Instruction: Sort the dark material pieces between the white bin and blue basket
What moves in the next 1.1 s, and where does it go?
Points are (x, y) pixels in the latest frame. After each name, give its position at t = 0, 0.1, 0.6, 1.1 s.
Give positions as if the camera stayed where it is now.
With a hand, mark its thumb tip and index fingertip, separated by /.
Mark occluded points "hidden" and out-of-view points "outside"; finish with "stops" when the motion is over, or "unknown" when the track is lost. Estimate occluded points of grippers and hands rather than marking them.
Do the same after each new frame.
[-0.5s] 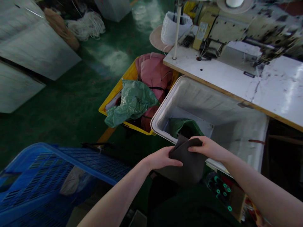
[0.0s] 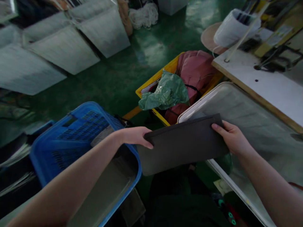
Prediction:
dark rectangular sheets: (182, 145) (150, 129) (95, 156) (112, 160)
left hand: (151, 150)/(158, 143) (115, 139)/(121, 132) (75, 163)/(74, 160) (102, 165)/(101, 164)
right hand: (211, 127)/(208, 124) (179, 118)/(178, 115) unknown

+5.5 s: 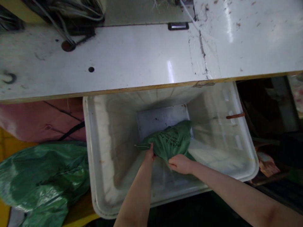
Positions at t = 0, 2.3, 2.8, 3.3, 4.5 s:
green plastic bag: (168, 141) hidden (110, 143) stops
stack of dark panels with grey backing: hidden (171, 143) (171, 143) hidden (137, 150)
right hand: (170, 165)/(173, 167) (191, 174)/(188, 173) (183, 147)/(184, 145) unknown

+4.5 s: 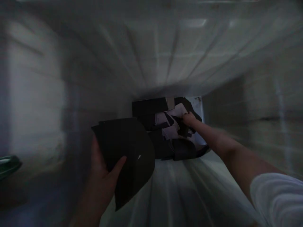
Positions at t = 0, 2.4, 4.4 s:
stack of dark panels with grey backing: (127, 158) (111, 144) hidden
left hand: (125, 154)/(97, 136) (100, 162)/(96, 152) unknown
right hand: (179, 121)/(179, 118) (166, 124)/(162, 129) unknown

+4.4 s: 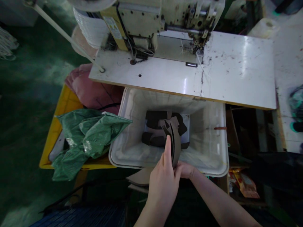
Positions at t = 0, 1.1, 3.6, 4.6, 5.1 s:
stack of dark panels with grey backing: (171, 148) (155, 178) outside hidden hidden
left hand: (177, 165)/(166, 144) (137, 201)/(135, 191) outside (121, 176)/(120, 180) unknown
right hand: (172, 178)/(167, 172) (176, 168)/(175, 162) outside (179, 153)/(178, 154) (162, 144)/(163, 142)

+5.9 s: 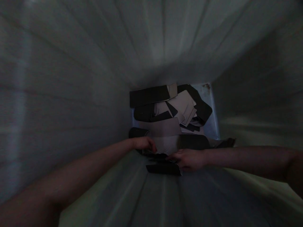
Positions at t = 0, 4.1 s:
bunch of dark and grey cut pieces: (161, 148) (154, 136)
right hand: (183, 169)/(175, 171) (164, 127)/(168, 129)

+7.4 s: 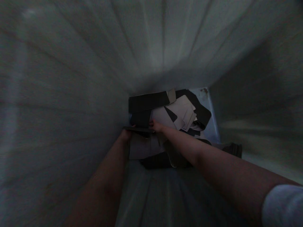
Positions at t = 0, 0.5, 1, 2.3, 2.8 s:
bunch of dark and grey cut pieces: (140, 132) (142, 139) (143, 146) (152, 125) (145, 125)
dark rounded material piece: (141, 119) (142, 116) (143, 113) (155, 124) hidden

